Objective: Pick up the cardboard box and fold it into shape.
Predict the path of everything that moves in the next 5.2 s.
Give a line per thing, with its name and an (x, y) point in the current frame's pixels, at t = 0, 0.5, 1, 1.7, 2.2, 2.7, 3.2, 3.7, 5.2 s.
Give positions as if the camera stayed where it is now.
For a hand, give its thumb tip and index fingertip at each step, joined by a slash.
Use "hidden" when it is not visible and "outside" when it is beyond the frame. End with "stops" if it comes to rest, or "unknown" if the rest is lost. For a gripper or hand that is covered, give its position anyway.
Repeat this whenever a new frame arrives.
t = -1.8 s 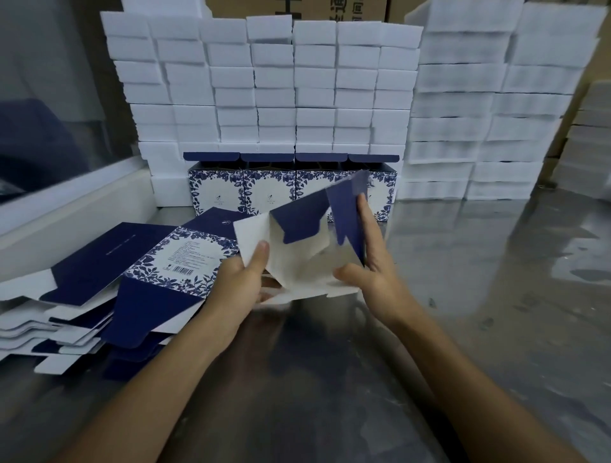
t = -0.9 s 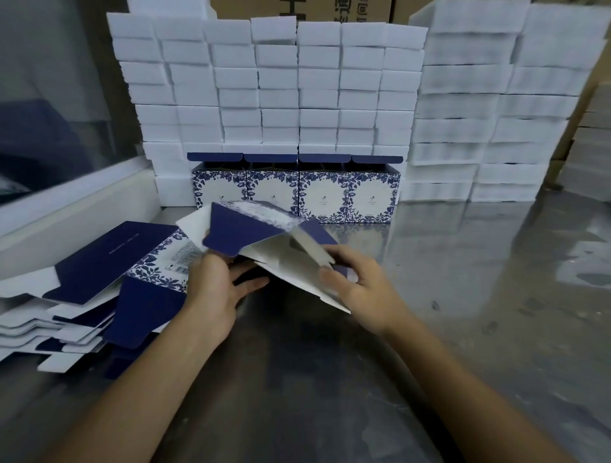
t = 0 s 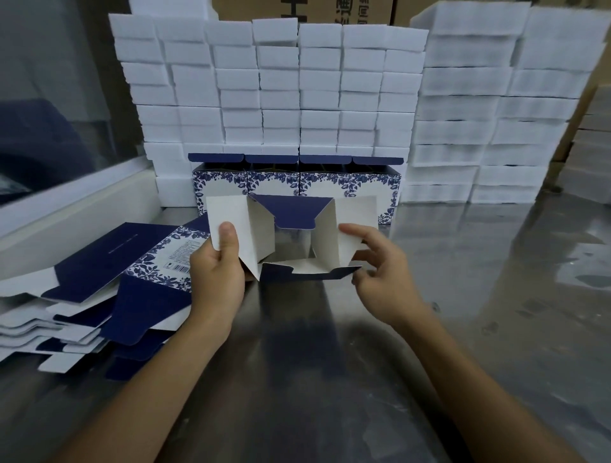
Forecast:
navy and white floral cardboard box: (294, 237) (297, 238) (309, 238) (301, 226) (303, 229) (303, 235) (302, 236) (295, 247) (300, 250)
left hand: (223, 222)/(245, 242) (231, 226)/(247, 238) (272, 248)/(264, 278) (286, 264)/(295, 268) (286, 267)/(298, 270) (280, 271)/(290, 278) (269, 263)/(250, 222) (279, 239)/(267, 226) (287, 245)/(274, 235)
right hand: (357, 270)/(339, 228) (336, 257)/(327, 252) (340, 246)/(350, 239) (306, 267)/(318, 298) (327, 250)/(324, 286) (351, 239)/(347, 275) (348, 248)/(360, 234) (349, 235)/(334, 217) (329, 291)/(333, 276)

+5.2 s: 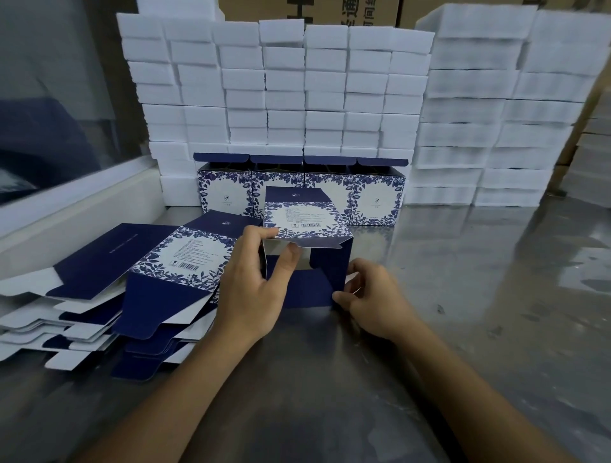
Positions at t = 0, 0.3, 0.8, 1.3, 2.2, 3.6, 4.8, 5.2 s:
navy and white floral cardboard box: (305, 250) (308, 250) (322, 255) (319, 258) (323, 256) (311, 250) (319, 254) (319, 253)
left hand: (294, 245)/(280, 235) (297, 247)/(281, 232) (294, 247)/(287, 232) (284, 245)/(268, 270) (289, 297)/(272, 307) (294, 246)/(295, 233) (298, 248)/(295, 232) (307, 258)/(295, 232)
right hand: (334, 292)/(338, 277) (331, 255)/(347, 216) (365, 229)/(358, 234) (357, 231)/(352, 238) (362, 230)/(356, 236) (315, 254)/(304, 238) (348, 241)/(348, 228) (362, 239)/(361, 232)

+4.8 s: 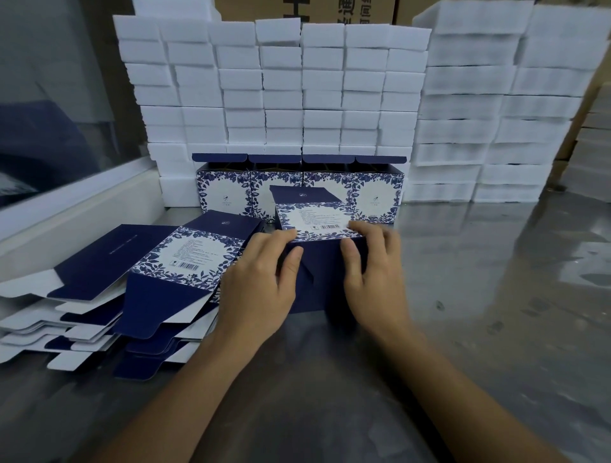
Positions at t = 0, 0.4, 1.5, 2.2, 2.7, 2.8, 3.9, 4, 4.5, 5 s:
navy and white floral cardboard box: (318, 252) (318, 251) (312, 253) (302, 230) (311, 236) (313, 236) (320, 238) (324, 237) (332, 240) (333, 249)
left hand: (296, 246)/(294, 231) (306, 257)/(294, 230) (291, 249)/(272, 228) (309, 270)/(265, 230) (300, 261)/(276, 259) (304, 266)/(275, 266) (315, 296)/(284, 230) (314, 300)/(286, 228) (323, 307)/(294, 232) (324, 280)/(285, 215)
right hand: (347, 239)/(346, 226) (360, 236)/(360, 230) (332, 247)/(348, 228) (336, 257)/(344, 243) (344, 237)/(338, 249) (353, 238)/(345, 252) (347, 249)/(357, 285) (353, 241)/(357, 281) (381, 237)/(384, 266) (375, 221)/(352, 231)

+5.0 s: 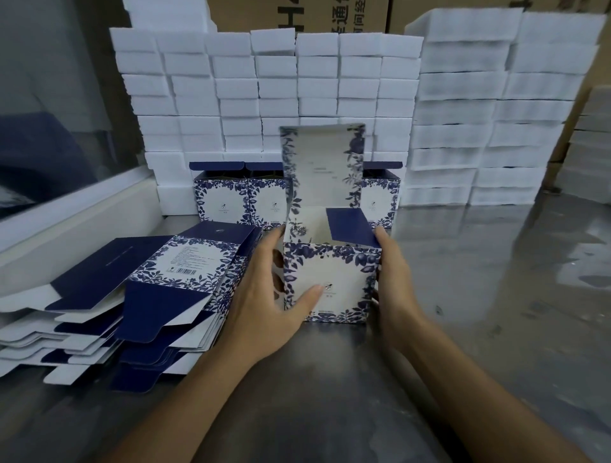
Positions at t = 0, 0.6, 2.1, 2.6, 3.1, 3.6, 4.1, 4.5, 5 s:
navy and white floral cardboard box: (330, 256) (312, 262) (322, 263) (310, 267) (310, 260) (295, 256) (322, 268) stops
left hand: (322, 287)/(282, 223) (265, 249)/(273, 255) (258, 240)/(270, 246) (250, 245)/(274, 251) (253, 227)/(269, 225) (267, 234)/(261, 223) (269, 237)/(274, 254) (269, 244)/(281, 230) (288, 252)/(288, 235)
right hand: (372, 227)/(350, 238) (360, 223)/(331, 223) (395, 218)/(385, 268) (363, 234)/(358, 245) (359, 229)/(321, 249) (353, 249)/(348, 234) (375, 221)/(332, 227) (375, 226)/(341, 219) (363, 231)/(349, 220)

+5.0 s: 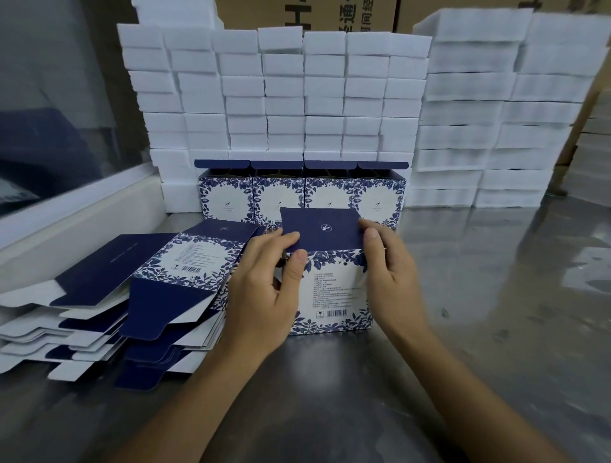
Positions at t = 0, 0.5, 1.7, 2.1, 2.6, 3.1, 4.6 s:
navy and white floral cardboard box: (325, 271) (329, 266) (328, 267) (323, 268) (318, 260) (313, 273) (327, 270)
left hand: (295, 251)/(294, 234) (294, 253)/(298, 229) (298, 251)/(296, 235) (281, 251)/(288, 238) (291, 250)/(265, 211) (263, 242)/(266, 229) (305, 254)/(308, 239)
right hand: (370, 231)/(355, 220) (313, 257)/(308, 239) (355, 239)/(351, 241) (372, 238)/(368, 222) (361, 252)/(359, 244) (318, 282)/(356, 216) (346, 246)/(341, 240)

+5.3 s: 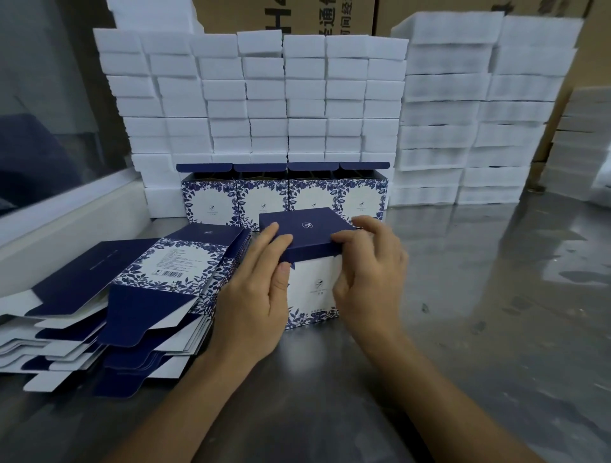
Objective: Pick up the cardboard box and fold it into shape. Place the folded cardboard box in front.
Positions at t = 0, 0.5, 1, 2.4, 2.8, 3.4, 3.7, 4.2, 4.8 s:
navy and white floral cardboard box: (305, 265) (337, 251) (416, 240) (405, 198) stops
navy and white floral cardboard box: (153, 270) (153, 270) (153, 270) (153, 270) (153, 270) (160, 282) (160, 283) (145, 268) (262, 252)
left hand: (283, 263)/(288, 232) (310, 301)/(309, 242) (309, 301)/(306, 294) (314, 273)/(304, 273) (297, 288)/(301, 284) (229, 274)/(172, 258) (222, 273)/(173, 267) (202, 274)/(199, 230) (306, 294)/(315, 249)
right hand: (353, 251)/(341, 237) (319, 249)/(319, 228) (394, 224)/(398, 210) (348, 251)/(353, 254) (302, 279)/(301, 277) (322, 267)/(316, 276) (319, 268)/(314, 277) (319, 269)/(313, 278) (321, 259)/(302, 265)

